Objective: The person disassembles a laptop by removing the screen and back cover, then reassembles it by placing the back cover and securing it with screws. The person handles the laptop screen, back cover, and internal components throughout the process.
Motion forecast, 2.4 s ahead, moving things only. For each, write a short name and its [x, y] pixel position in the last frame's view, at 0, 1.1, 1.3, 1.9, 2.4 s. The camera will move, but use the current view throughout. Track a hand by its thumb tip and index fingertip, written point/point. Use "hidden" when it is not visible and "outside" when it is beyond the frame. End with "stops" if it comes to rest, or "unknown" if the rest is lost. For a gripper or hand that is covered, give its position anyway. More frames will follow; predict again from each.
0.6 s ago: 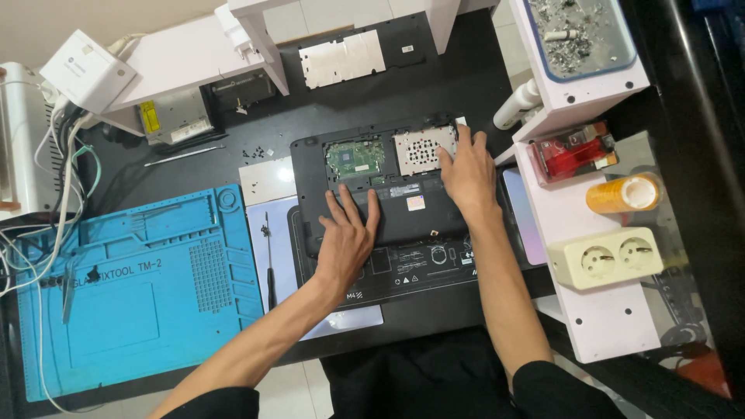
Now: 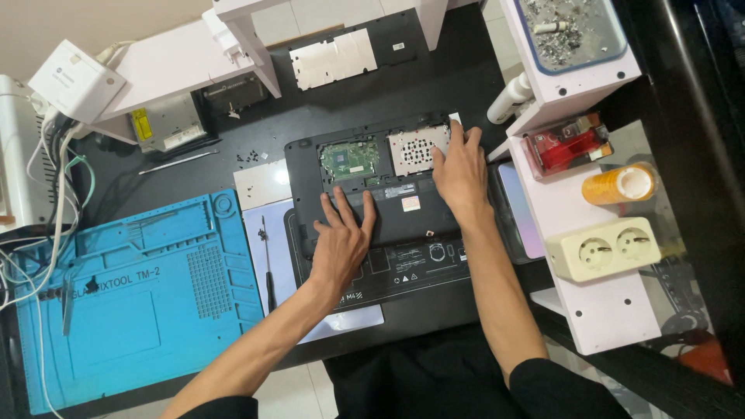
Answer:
right hand: [435, 151]/[456, 121] [432, 156]/[456, 122] [431, 164]/[445, 134] [391, 277]/[381, 250] [384, 273]/[379, 249]

